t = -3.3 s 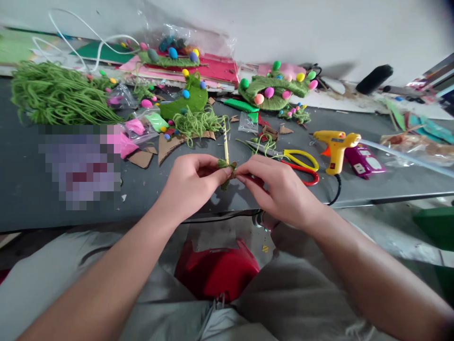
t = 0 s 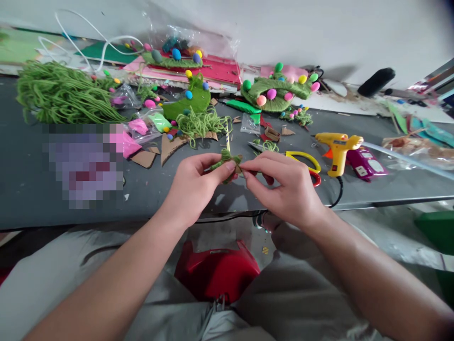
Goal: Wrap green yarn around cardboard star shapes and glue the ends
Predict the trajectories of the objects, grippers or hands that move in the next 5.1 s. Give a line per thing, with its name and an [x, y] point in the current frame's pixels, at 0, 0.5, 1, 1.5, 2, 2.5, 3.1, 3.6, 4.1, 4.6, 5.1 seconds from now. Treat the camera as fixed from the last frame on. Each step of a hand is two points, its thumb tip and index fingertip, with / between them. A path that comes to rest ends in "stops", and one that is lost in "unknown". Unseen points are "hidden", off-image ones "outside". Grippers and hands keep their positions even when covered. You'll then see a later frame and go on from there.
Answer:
yarn-wrapped cardboard star: [228, 163] [239, 183] [237, 179] [232, 169] [236, 167] [245, 182] [235, 175] [230, 161] [244, 182] [237, 179] [231, 160]
green yarn strand: hidden hidden hidden hidden [250, 179] [261, 191] [252, 185] [244, 181] [264, 193] [254, 186] [243, 179]
left hand: [240, 164]/[238, 168] [250, 187]/[246, 192] [247, 184]/[242, 188] [242, 173]/[241, 175] [245, 171]/[243, 168] [253, 189]/[242, 168] [249, 183]/[234, 167] [239, 165]/[224, 153] [252, 187]/[239, 168] [249, 186]/[237, 169] [238, 164]/[222, 151]
right hand: [250, 174]/[238, 173] [252, 174]/[242, 177] [247, 180]/[246, 184] [251, 181]/[240, 181] [254, 173]/[244, 178] [251, 177]/[247, 180] [248, 178]/[243, 181] [252, 176]/[241, 176] [256, 175]/[244, 178] [250, 181]/[246, 185] [252, 175]/[239, 172]

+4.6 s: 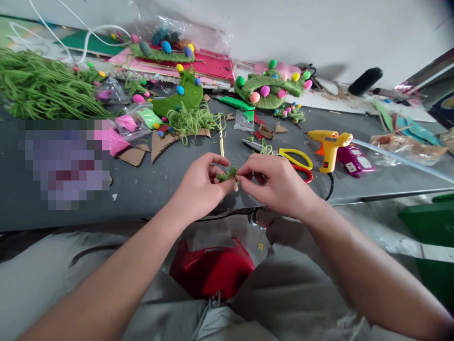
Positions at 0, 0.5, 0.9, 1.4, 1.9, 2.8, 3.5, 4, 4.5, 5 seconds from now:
yarn-wrapped cardboard star: [230, 176] [223, 157] [234, 169] [233, 178] [226, 162] [232, 169] [229, 165] [235, 182] [231, 169] [231, 177]
green yarn strand: [247, 184] [235, 177] [253, 186] [255, 189] [255, 188] [255, 187] [243, 183] [265, 176] [266, 179] [270, 177]
left hand: [242, 184]/[230, 167] [231, 161]/[215, 148] [241, 173]/[227, 156] [242, 183]/[229, 166] [240, 168]/[221, 156] [240, 174]/[226, 161] [239, 168]/[227, 155] [243, 186]/[234, 171] [241, 173]/[228, 160] [241, 183]/[232, 170]
right hand: [243, 179]/[239, 182] [244, 173]/[232, 169] [246, 171]/[235, 177] [247, 176]/[244, 180] [243, 178]/[231, 178] [245, 173]/[238, 178] [248, 178]/[240, 182] stops

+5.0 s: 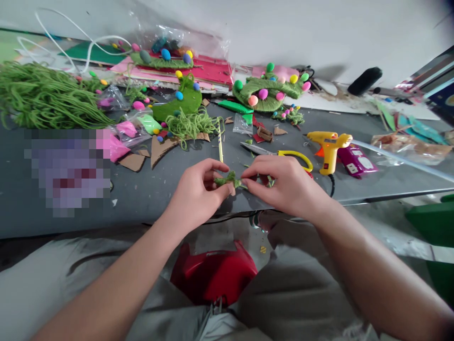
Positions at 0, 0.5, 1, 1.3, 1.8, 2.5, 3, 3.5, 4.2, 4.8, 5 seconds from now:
yarn-wrapped cardboard star: [230, 181] [229, 171] [230, 180] [226, 169] [236, 182] [236, 178] [225, 169] [234, 181] [225, 166] [229, 178] [225, 172]
green yarn strand: [268, 181] [247, 189] [262, 187] [264, 186] [257, 191] [256, 194] [255, 184] [254, 192] [253, 182] [247, 191] [257, 210]
left hand: [240, 187]/[230, 174] [237, 176]/[226, 160] [237, 184]/[230, 169] [235, 172]/[222, 156] [241, 187]/[236, 168] [245, 183]/[232, 165] [234, 173]/[226, 158] [244, 187]/[234, 169] [233, 171]/[221, 156] [239, 183]/[230, 169] [235, 176]/[227, 163]
right hand: [248, 181]/[241, 183] [246, 180]/[237, 185] [244, 182]/[240, 186] [246, 181]/[237, 182] [250, 176]/[243, 179] [251, 176]/[239, 179] [243, 181]/[238, 185] [248, 179]/[238, 180] [243, 178]/[235, 180] [244, 177]/[240, 181] [239, 181]/[236, 184]

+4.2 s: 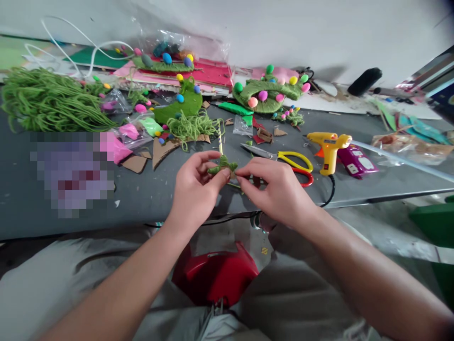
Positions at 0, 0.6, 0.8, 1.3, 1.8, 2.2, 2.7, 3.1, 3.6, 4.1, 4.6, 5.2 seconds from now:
yarn-wrapped cardboard star: [225, 167] [229, 179] [225, 173] [225, 174] [231, 175] [234, 177] [230, 184] [229, 184] [231, 179] [230, 179] [230, 179] [223, 168]
green yarn strand: [253, 183] [247, 192] [257, 211] [256, 204] [257, 204] [256, 205] [257, 210] [259, 212] [258, 204] [258, 203] [258, 203] [258, 197]
left hand: [233, 172]/[221, 158] [239, 184]/[230, 170] [235, 177]/[227, 165] [236, 181]/[231, 164] [233, 173]/[219, 167] [231, 176]/[233, 172] [232, 183]/[232, 183] [230, 181]/[231, 183] [230, 176]/[228, 176] [229, 176]/[228, 177] [232, 173]/[230, 180] [220, 165]/[219, 165]
right hand: [242, 178]/[235, 181] [243, 178]/[240, 182] [239, 182]/[236, 185] [240, 181]/[236, 187] [245, 177]/[240, 181] [241, 175]/[238, 180] [237, 182]/[235, 188] [236, 179]/[233, 186] [238, 174]/[238, 179] [240, 172]/[235, 177] [235, 171]/[233, 175] [252, 175]/[253, 181]

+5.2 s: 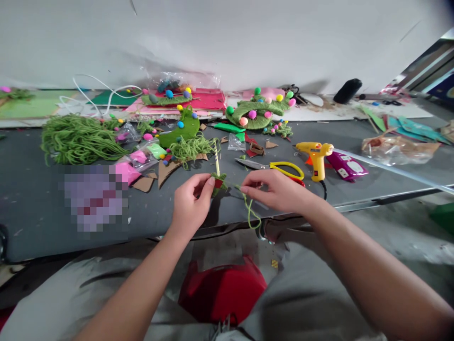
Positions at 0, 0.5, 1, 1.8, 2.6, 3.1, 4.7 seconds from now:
yarn-wrapped cardboard star: [219, 183] [215, 176] [210, 178] [214, 179] [218, 181] [218, 180] [218, 185]
red and yellow scissors: [269, 168] [269, 170] [274, 166] [264, 192] [265, 195] [268, 196] [259, 173]
left hand: [216, 180]/[215, 181] [210, 177]/[212, 176] [206, 178]/[207, 178] [211, 183]/[213, 181] [215, 187]/[218, 182] [213, 185]/[217, 182] [211, 180]/[211, 176]
right hand: [244, 188]/[246, 193] [281, 181]/[282, 171] [283, 176]/[290, 166] [279, 202]/[284, 194] [281, 204]/[291, 201] [282, 204]/[297, 202] unknown

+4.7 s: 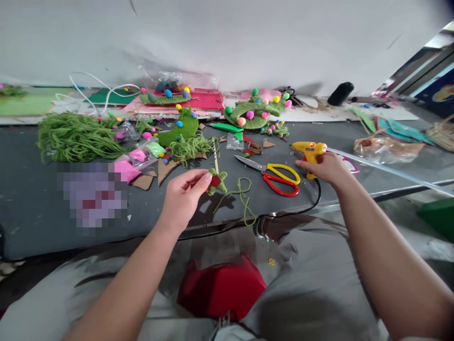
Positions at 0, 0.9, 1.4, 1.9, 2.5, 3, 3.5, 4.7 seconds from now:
yarn-wrapped cardboard star: [217, 182] [219, 181] [220, 182] [220, 182] [218, 180] [220, 183] [219, 184] [217, 168]
yellow hot glue gun: hidden [268, 184] [268, 184] [268, 184] [270, 181] [310, 151] stops

